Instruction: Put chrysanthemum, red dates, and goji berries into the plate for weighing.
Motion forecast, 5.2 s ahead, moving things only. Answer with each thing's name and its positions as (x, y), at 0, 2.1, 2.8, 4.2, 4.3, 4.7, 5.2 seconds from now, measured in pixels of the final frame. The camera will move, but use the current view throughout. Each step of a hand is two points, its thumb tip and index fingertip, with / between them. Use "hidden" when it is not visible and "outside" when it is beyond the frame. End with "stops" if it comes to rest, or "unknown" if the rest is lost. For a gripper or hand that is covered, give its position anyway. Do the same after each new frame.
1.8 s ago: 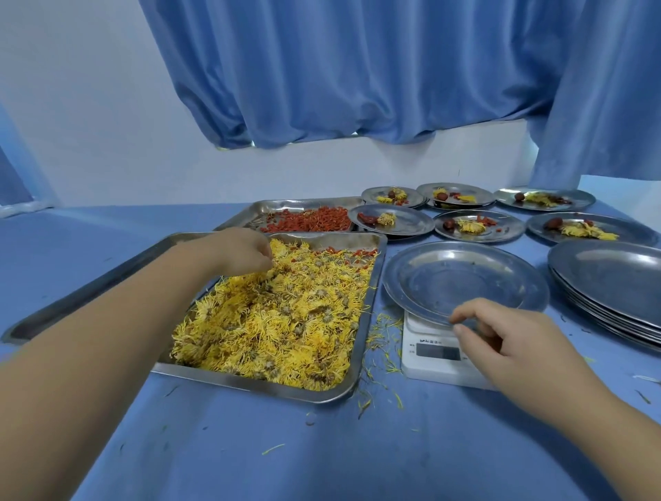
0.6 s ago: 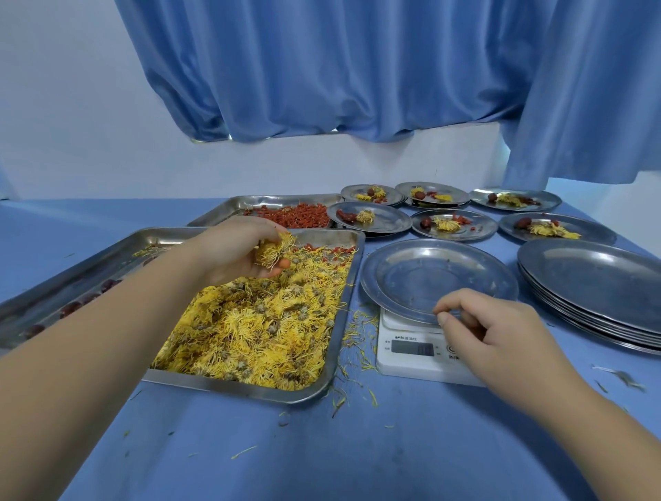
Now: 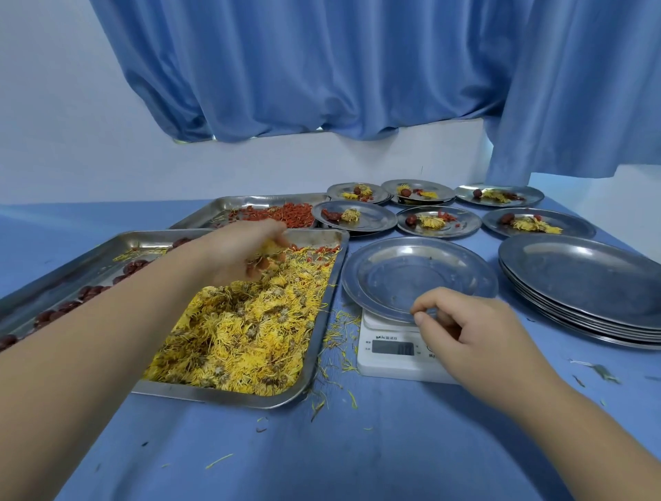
bunch of yellow chrysanthemums: (268, 253) (254, 246) (381, 239) (402, 270) stops
left hand: (285, 232)/(288, 250) (264, 233)/(271, 235) (374, 226)/(379, 239) (216, 226)/(227, 232) (172, 226)/(183, 233) (130, 281)/(156, 273) (144, 287)/(156, 282)
right hand: (420, 320)/(416, 328) (274, 314)/(285, 296) (465, 241)/(460, 240) (287, 325)/(288, 305) (288, 324)/(289, 306) (294, 329)/(291, 322) (299, 322)/(295, 325)

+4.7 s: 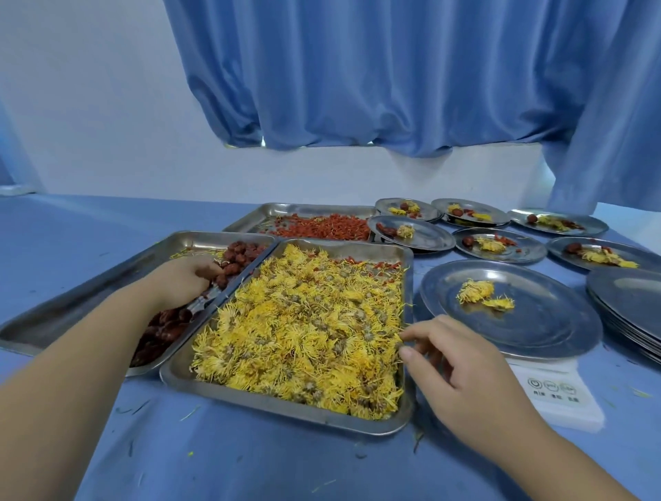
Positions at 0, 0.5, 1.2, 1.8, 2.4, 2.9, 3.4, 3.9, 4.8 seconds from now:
dried red date: hidden hidden (447, 290) (486, 322) stops
pinch of goji berries: hidden hidden hidden hidden hidden hidden (352, 209) (475, 257) (484, 310)
left hand: (199, 282)/(222, 275) (212, 289)/(223, 286) (458, 274)/(461, 279) (401, 234)/(401, 242) (338, 231)/(339, 237) (331, 237)/(338, 242) (353, 217)/(357, 211) (480, 258)/(489, 250) (492, 286)/(509, 286)
right hand: (401, 351)/(393, 344) (407, 345)/(398, 347) (582, 285)/(571, 280) (550, 206)/(537, 216) (465, 229)/(490, 252) (464, 231)/(501, 250) (482, 216)/(510, 240) (525, 182)/(540, 213) (561, 233)/(589, 255)

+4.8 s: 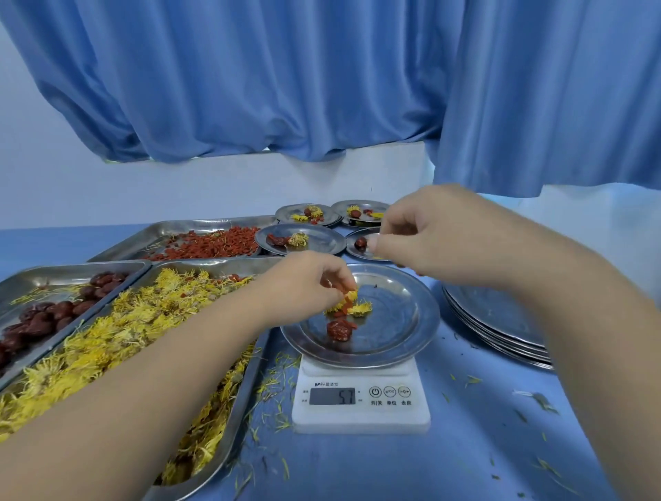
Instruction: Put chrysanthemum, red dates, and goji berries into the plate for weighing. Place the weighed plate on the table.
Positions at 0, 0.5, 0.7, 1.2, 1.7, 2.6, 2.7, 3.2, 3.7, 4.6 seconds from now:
round steel plate: (360, 314) (360, 314) (360, 314) (360, 314) (360, 314) (353, 286) (346, 264) (376, 208) (378, 230) (372, 236)
bunch of yellow chrysanthemums: (351, 305) (351, 305) (351, 305) (351, 305) (351, 305) (338, 282) (334, 260) (370, 206) (371, 229) (366, 233)
dried red date: (339, 331) (339, 331) (339, 331) (339, 331) (339, 331) (329, 302) (325, 277) (356, 217) (359, 237) (354, 238)
pinch of goji berries: (342, 318) (350, 325) (350, 325) (350, 325) (350, 325) (342, 297) (337, 273) (365, 216) (368, 236) (363, 240)
left hand: (343, 293)/(357, 291) (349, 285)/(355, 272) (355, 299)/(361, 281) (344, 283)/(354, 271) (289, 270)/(304, 268) (236, 255)/(249, 249) (230, 254)/(244, 248) (216, 257)/(238, 244) stops
right hand: (367, 236)/(395, 256) (418, 333)/(431, 356) (409, 343)/(423, 363) (410, 342)/(421, 361) (413, 333)/(433, 343) (406, 294)/(419, 293) (398, 273)/(410, 271) (399, 226)/(399, 217) (400, 244)/(408, 231) (380, 246)/(389, 239)

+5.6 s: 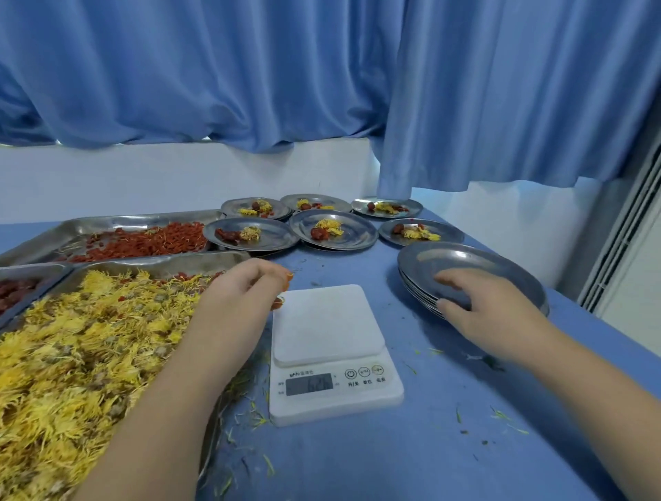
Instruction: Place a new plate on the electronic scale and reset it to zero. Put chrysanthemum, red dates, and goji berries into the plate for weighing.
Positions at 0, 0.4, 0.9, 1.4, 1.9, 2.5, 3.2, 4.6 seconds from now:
round steel plate: (472, 271) (471, 274) (468, 269) (373, 276) (333, 304) stops
left hand: (280, 269)/(297, 273) (285, 277)/(300, 283) (276, 278)/(292, 283) (241, 264)/(253, 260) (246, 267)/(253, 258) (251, 268)/(261, 261) (252, 268)/(263, 262) (259, 273)/(271, 268)
right hand: (438, 302)/(431, 285) (455, 308)/(446, 310) (462, 294)/(446, 293) (406, 295)/(406, 301) (364, 332)/(357, 336) (367, 356)/(364, 332) (389, 397)/(383, 378) (412, 345)/(397, 359)

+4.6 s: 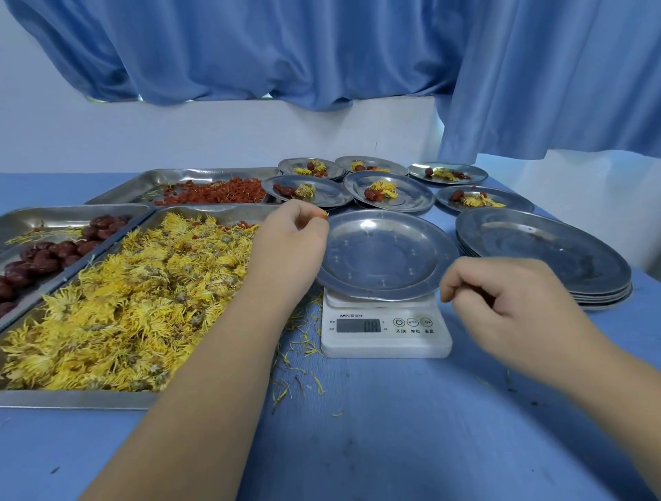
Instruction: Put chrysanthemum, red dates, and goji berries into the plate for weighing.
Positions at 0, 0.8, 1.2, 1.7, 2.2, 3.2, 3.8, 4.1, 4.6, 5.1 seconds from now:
bunch of yellow chrysanthemums: hidden hidden hidden (170, 301) (149, 272) (187, 294) (160, 254) (181, 240) (174, 254) (99, 250)
left hand: (317, 217)/(329, 212) (235, 222)/(249, 219) (178, 324)/(193, 294) (161, 312)/(183, 294) (147, 274)/(173, 264) (204, 305)/(208, 284) (172, 230)/(175, 256) (196, 217)/(191, 247) (204, 221)/(203, 235) (114, 207)/(126, 219)
right hand: (467, 294)/(450, 307) (401, 283)/(389, 293) (388, 289)/(370, 304) (394, 290)/(374, 303) (393, 293)/(374, 306) (391, 294)/(371, 308) (393, 293)/(374, 307) (396, 290)/(376, 303) (263, 291)/(259, 259) (198, 287)/(193, 284)

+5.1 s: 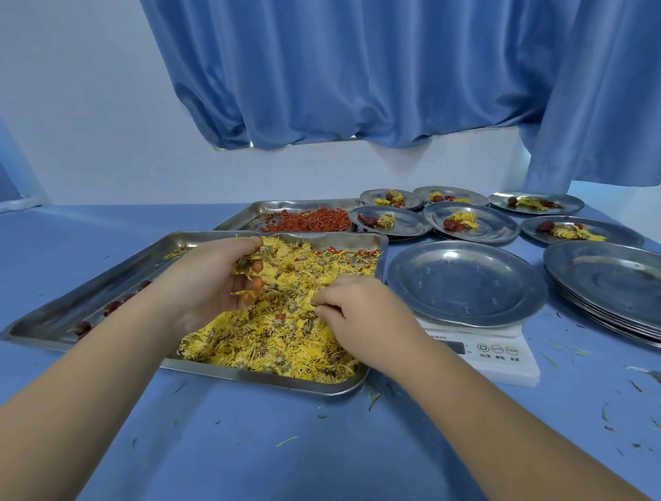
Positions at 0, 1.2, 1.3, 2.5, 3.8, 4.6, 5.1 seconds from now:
bunch of yellow chrysanthemums: (247, 269) (463, 276) (464, 274) (452, 285) stops
dried red date: hidden hidden hidden hidden (221, 249) (436, 249) (441, 268)
left hand: (263, 239)/(269, 248) (453, 254)/(460, 254) (450, 254)/(459, 252) (297, 240)/(311, 240) (227, 248)/(248, 237) (424, 255)/(434, 248) (347, 224)/(352, 225)
right hand: (316, 301)/(309, 298) (523, 268)/(515, 280) (520, 271)/(512, 283) (379, 281)/(404, 316) (361, 302)/(356, 312) (527, 256)/(523, 252) (484, 232)/(478, 231)

